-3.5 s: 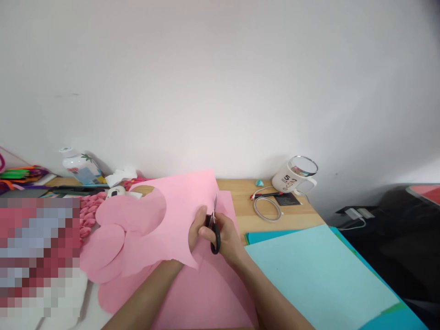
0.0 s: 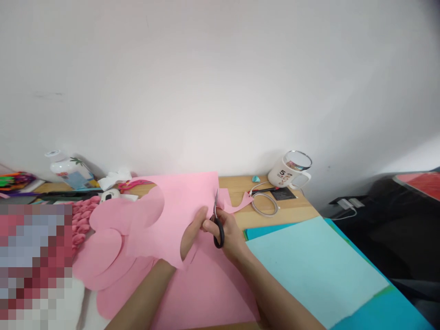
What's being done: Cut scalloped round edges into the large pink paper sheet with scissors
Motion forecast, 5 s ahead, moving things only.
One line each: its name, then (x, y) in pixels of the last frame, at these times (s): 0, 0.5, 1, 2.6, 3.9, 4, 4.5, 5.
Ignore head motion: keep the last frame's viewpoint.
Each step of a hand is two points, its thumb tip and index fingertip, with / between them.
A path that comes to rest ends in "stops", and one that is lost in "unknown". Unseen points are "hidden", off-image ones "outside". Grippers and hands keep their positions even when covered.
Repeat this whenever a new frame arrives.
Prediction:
pink paper sheet with curved cutouts: (176, 214) hidden hidden hidden hidden (186, 197) (192, 195) (192, 194)

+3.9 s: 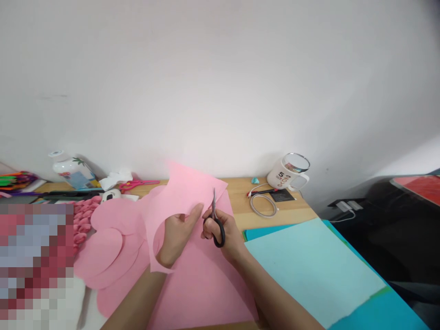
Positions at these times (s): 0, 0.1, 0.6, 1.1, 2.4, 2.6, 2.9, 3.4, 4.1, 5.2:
pink paper sheet with curved cutouts: hidden (187, 197) (192, 196) (193, 195) stops

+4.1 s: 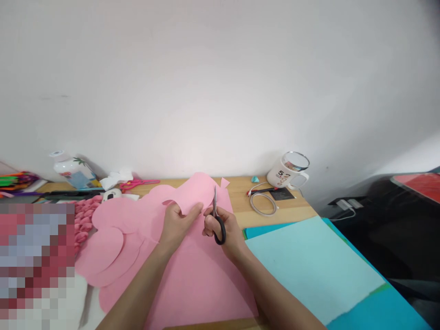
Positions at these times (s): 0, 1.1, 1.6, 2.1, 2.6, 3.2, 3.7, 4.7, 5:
left hand: (202, 207)/(189, 221) (204, 208)/(202, 206) (203, 206)/(198, 204) (201, 205)/(195, 199) (200, 202)/(194, 198) (202, 204)/(196, 197) (201, 203)/(194, 198) (201, 204)/(199, 205) (201, 204)/(198, 198)
right hand: (204, 218)/(205, 219) (202, 218)/(206, 217) (203, 218)/(205, 216) (204, 217)/(205, 220) (203, 219)/(205, 224) (204, 217)/(205, 215) (204, 218)/(204, 215) (198, 223)/(201, 212) (198, 226)/(204, 222)

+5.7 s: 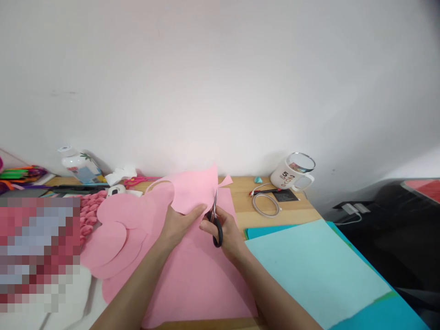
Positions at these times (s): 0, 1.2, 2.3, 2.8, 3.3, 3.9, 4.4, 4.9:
left hand: (204, 203)/(200, 195) (203, 202)/(198, 205) (203, 204)/(200, 199) (204, 204)/(199, 201) (203, 204)/(198, 203) (203, 205)/(200, 202) stops

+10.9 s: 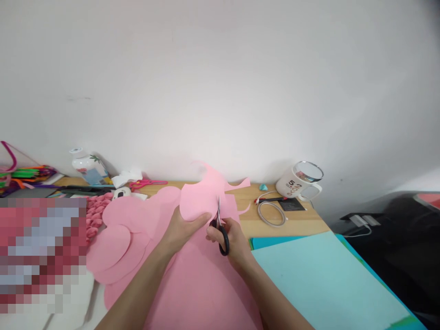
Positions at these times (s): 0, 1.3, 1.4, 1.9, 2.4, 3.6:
right hand: (205, 230)/(207, 225) (205, 229)/(211, 237) (205, 230)/(211, 238) (205, 231)/(208, 234) (206, 229)/(211, 236) (204, 234)/(212, 228)

